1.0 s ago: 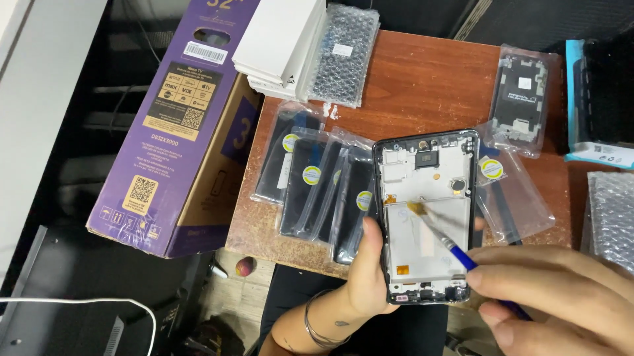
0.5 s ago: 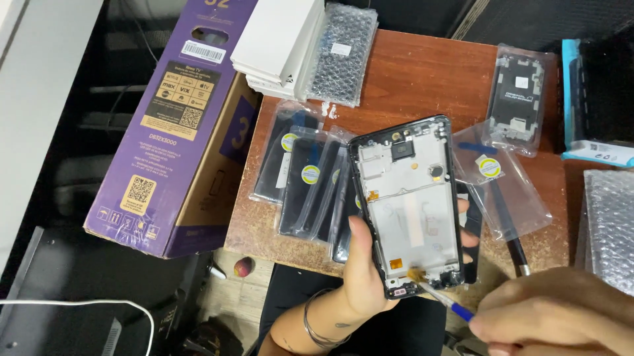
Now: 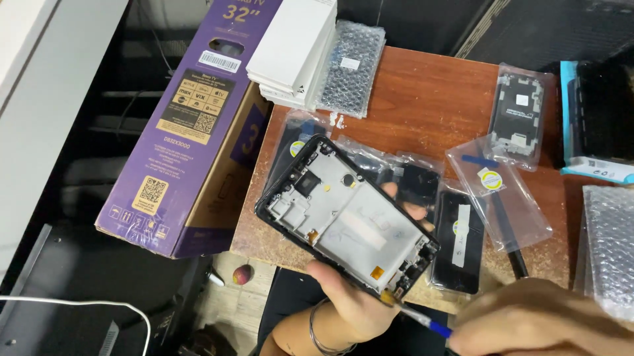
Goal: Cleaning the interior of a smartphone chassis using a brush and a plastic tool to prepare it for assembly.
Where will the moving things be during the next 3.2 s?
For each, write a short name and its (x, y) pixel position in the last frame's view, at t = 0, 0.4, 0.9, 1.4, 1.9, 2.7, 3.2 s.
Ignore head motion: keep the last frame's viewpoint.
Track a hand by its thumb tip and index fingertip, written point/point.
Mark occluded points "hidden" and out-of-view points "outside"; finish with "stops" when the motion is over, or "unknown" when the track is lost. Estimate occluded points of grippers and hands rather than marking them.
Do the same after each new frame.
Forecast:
open smartphone chassis: (347, 218) (330, 229) (324, 241) (335, 239) (383, 213) (394, 230) (409, 255)
blue-handled small brush: (446, 332) (462, 313) (478, 297) (486, 302) (457, 346) (576, 329) outside
left hand: (306, 266)/(390, 189) (304, 289)/(370, 196) (291, 296)/(370, 204) (294, 284)/(372, 204) (320, 214)/(400, 177) (335, 222)/(437, 226) (350, 254)/(460, 264)
right hand: (473, 340)/(435, 340) (475, 321)/outside (515, 352)/(492, 334) outside/(479, 317) (517, 346)/(517, 353) (585, 336)/(615, 352) outside

